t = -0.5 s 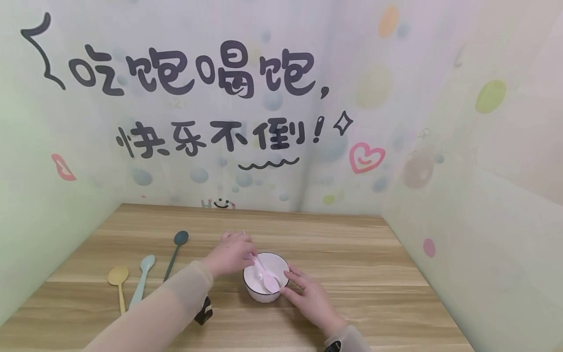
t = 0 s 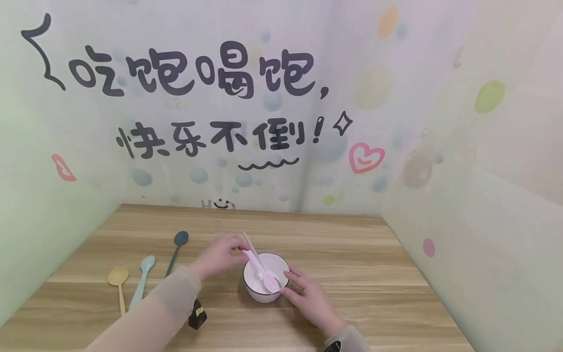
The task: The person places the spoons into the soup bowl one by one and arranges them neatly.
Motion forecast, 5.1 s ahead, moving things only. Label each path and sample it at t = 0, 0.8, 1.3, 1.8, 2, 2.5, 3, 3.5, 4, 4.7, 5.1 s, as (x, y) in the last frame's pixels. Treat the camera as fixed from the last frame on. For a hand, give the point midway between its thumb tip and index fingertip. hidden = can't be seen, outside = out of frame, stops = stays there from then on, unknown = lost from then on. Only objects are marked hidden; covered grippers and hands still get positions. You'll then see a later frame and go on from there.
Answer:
left hand: (249, 255) (222, 250) (204, 254) (188, 253) (184, 254) (176, 256) (173, 257) (175, 259) stops

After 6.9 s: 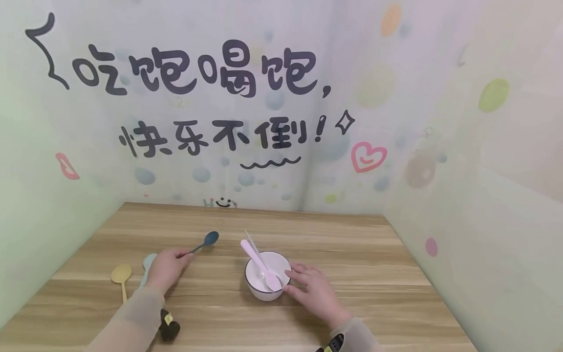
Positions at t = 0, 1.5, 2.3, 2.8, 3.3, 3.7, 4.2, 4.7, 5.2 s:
dark teal spoon: (192, 251) (222, 252) (241, 262) (248, 264) (252, 265) stops
left hand: (192, 254) (218, 255) (236, 264) (242, 266) (249, 264) stops

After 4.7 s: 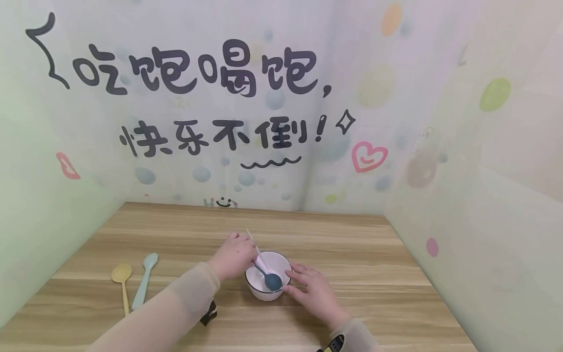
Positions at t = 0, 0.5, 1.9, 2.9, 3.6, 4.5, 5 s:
left hand: (252, 264) (252, 264) (223, 246) (180, 249) (151, 259) (151, 277) (153, 276)

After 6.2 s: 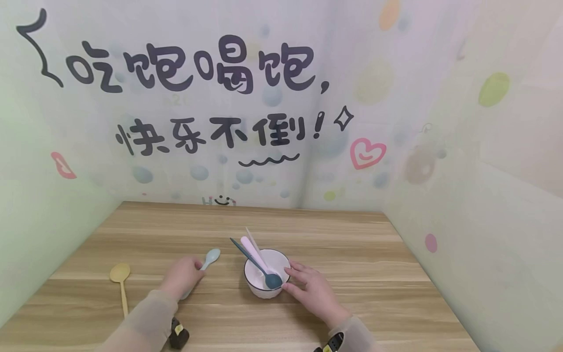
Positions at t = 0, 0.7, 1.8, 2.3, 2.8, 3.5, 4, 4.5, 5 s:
light blue plastic spoon: (199, 273) (209, 275) (203, 280) (194, 273) (194, 271) (191, 272) (191, 272) (189, 269) (187, 266)
left hand: (203, 272) (213, 275) (205, 281) (196, 276) (193, 273) (196, 271) (195, 271) (194, 269) (191, 266)

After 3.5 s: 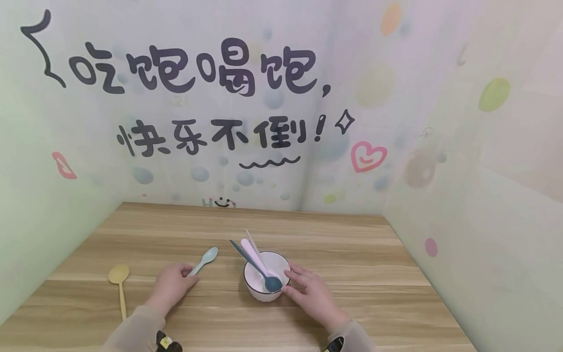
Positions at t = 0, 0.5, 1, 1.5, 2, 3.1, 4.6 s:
light blue plastic spoon: (191, 274) (191, 274) (188, 271) (187, 267) (184, 259) (210, 255) (241, 265)
left hand: (195, 273) (195, 273) (193, 271) (190, 268) (186, 260) (212, 259) (240, 268)

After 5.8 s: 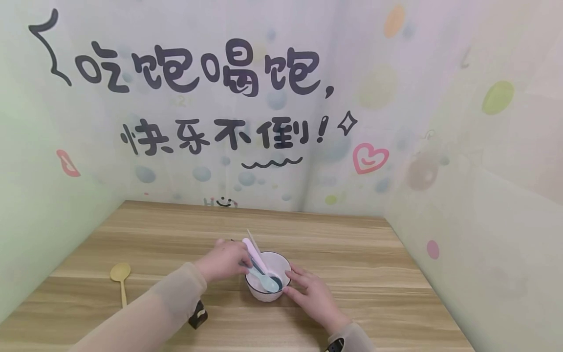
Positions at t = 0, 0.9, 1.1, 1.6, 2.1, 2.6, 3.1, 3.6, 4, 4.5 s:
left hand: (248, 270) (251, 268) (251, 268) (252, 266) (252, 263) (243, 259) (224, 252) (198, 259) (182, 261) (161, 262)

